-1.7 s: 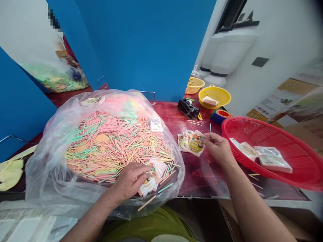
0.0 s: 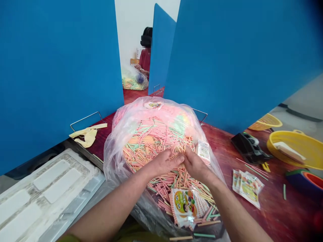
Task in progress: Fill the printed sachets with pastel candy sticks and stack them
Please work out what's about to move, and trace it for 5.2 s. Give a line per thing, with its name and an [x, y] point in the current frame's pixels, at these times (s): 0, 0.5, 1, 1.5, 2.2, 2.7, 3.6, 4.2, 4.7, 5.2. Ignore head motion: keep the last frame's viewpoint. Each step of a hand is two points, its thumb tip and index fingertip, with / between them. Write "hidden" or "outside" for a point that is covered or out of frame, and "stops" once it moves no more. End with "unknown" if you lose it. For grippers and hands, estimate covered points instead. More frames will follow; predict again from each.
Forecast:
printed candy sachet: [184, 204] [184, 204] [184, 204] [184, 204] [185, 203] [186, 204] [185, 185] [219, 182] [237, 183] [237, 183]
bunch of pastel candy sticks: [177, 153] [162, 143] [170, 162] [188, 172] [206, 205] [199, 195] [200, 181] hidden hidden hidden
left hand: [184, 159]/[180, 163] [168, 138]/[172, 147] [178, 158]/[180, 166] [192, 183]/[190, 186] [188, 191]/[185, 190] [191, 189]/[186, 190] [193, 182]/[192, 184] [208, 194]/[211, 187] outside/[186, 237] [179, 194]/[174, 183]
right hand: [181, 155]/[180, 157] [180, 149]/[179, 145] [177, 165]/[177, 145] [187, 183]/[182, 163] [211, 205]/[208, 213] [204, 199]/[200, 205] [212, 191]/[204, 186] [242, 198]/[242, 179] [211, 236]/[206, 231] [196, 196]/[196, 201]

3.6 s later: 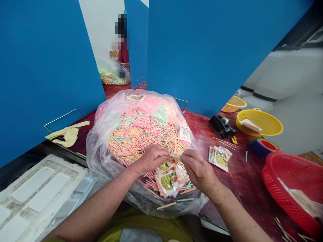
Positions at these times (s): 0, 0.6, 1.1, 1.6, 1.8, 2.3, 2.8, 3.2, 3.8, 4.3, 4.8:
printed candy sachet: [168, 164] [194, 155] [211, 155] stops
bunch of pastel candy sticks: hidden hidden hidden hidden hidden hidden hidden hidden hidden [159, 131] [148, 136]
left hand: [172, 158]/[172, 160] [180, 163]/[184, 158] [173, 205]/[169, 203] [162, 171]/[159, 164] [165, 178]/[164, 169] [150, 156]/[147, 154] [151, 150]/[150, 147] [140, 135]/[141, 132] [143, 148]/[143, 145] [156, 138]/[157, 140] [149, 127]/[154, 132]
right hand: [185, 161]/[179, 158] [206, 161]/[207, 147] [188, 197]/[185, 195] [176, 170]/[177, 174] [162, 148]/[159, 140] [164, 144]/[160, 143] [168, 137]/[167, 139] [155, 143]/[154, 138] [157, 144]/[154, 141] [161, 135]/[160, 136] [153, 142]/[149, 142]

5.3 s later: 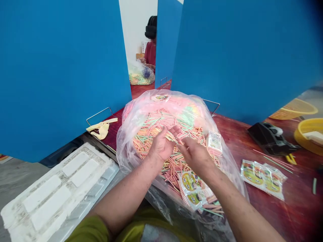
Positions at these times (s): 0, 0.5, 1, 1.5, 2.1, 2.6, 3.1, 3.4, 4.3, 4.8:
printed candy sachet: [191, 189] [191, 189] [191, 189] [197, 190] [196, 191] [196, 191] [198, 184] [200, 184] [247, 198] [221, 185]
bunch of pastel candy sticks: [171, 137] [168, 142] [193, 160] [234, 184] hidden hidden [219, 175] [213, 171] hidden hidden
left hand: [167, 126]/[171, 130] [172, 134]/[175, 144] [201, 177]/[198, 177] [193, 180]/[192, 173] [192, 173]/[191, 173] [192, 175]/[189, 172] [197, 174]/[187, 176] [199, 176]/[189, 179] [213, 187]/[218, 178] [219, 191]/[218, 190]
right hand: [180, 147]/[180, 146] [191, 148]/[192, 146] [193, 161]/[188, 161] [234, 186]/[230, 191] [211, 182]/[207, 187] [210, 185]/[204, 186] [222, 181]/[218, 179] [231, 183]/[221, 178] [264, 204]/[271, 186] [232, 195]/[231, 182]

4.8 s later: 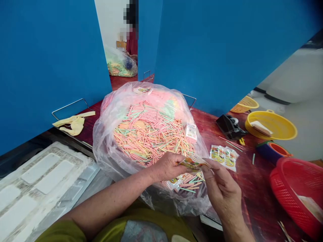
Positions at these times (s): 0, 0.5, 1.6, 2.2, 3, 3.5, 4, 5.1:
printed candy sachet: [193, 163] [223, 168] [226, 166] stops
bunch of pastel candy sticks: hidden hidden hidden [160, 128] [157, 134] [164, 136] hidden [196, 168]
left hand: [192, 169]/[191, 169] [179, 185]/[174, 181] [179, 171]/[178, 172] [167, 126]/[169, 130] [160, 123]/[163, 129] [166, 132]/[167, 138] [171, 156]/[174, 157] [181, 169]/[176, 163]
right hand: [201, 170]/[201, 160] [226, 158]/[228, 157] [171, 139]/[169, 138] [161, 138]/[161, 140] [165, 139]/[163, 140] [168, 136]/[168, 140] [168, 148]/[165, 153] [201, 167]/[196, 169]

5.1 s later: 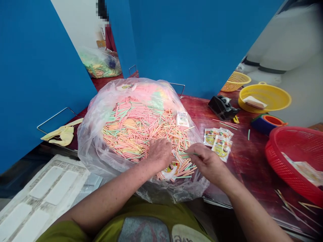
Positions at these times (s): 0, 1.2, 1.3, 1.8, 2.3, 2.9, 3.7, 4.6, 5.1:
printed candy sachet: [171, 169] [166, 163] [166, 163] [168, 159] [165, 158] [213, 153] [211, 149] stops
bunch of pastel candy sticks: [187, 155] hidden hidden [174, 152] [168, 147] hidden hidden hidden hidden
left hand: [175, 159]/[170, 154] [161, 153]/[162, 153] [162, 154]/[163, 153] [168, 150]/[164, 151] [166, 148]/[167, 152] [168, 163]/[170, 157] [163, 165]/[164, 160] [136, 117]/[138, 119] [141, 122]/[144, 123]
right hand: [191, 153]/[187, 156] [179, 158]/[172, 160] [177, 159]/[171, 162] [181, 152]/[177, 155] [180, 154]/[170, 150] [219, 147]/[218, 139] [160, 133]/[156, 131] [157, 128]/[153, 125] [152, 120]/[149, 111]

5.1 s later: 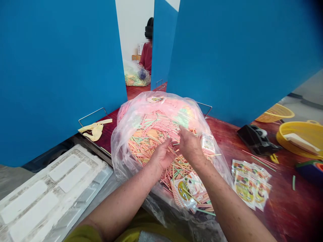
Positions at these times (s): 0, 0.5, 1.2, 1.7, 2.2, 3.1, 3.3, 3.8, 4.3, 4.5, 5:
printed candy sachet: [184, 194] [184, 194] [194, 194] [187, 186] [190, 189] [193, 183] [192, 179] [185, 167] [190, 167] [178, 158] [251, 188]
bunch of pastel candy sticks: [171, 146] [171, 145] hidden hidden hidden [205, 177] [201, 172] [211, 149] [209, 147] hidden hidden
left hand: [170, 137]/[172, 140] [184, 149]/[182, 153] [192, 188]/[191, 185] [191, 172]/[192, 175] [191, 176]/[192, 179] [197, 174]/[199, 176] [195, 172]/[201, 170] [182, 163]/[187, 165] [185, 164]/[192, 163] [174, 158]/[177, 155] [197, 195]/[196, 191]
right hand: [181, 138]/[179, 128] [182, 151]/[180, 149] [212, 192]/[207, 197] [209, 183]/[206, 190] [198, 181]/[194, 185] [214, 188]/[206, 182] [214, 182]/[203, 172] [218, 156]/[212, 142] [212, 157]/[209, 137] [199, 157]/[199, 140] [258, 187]/[258, 179]

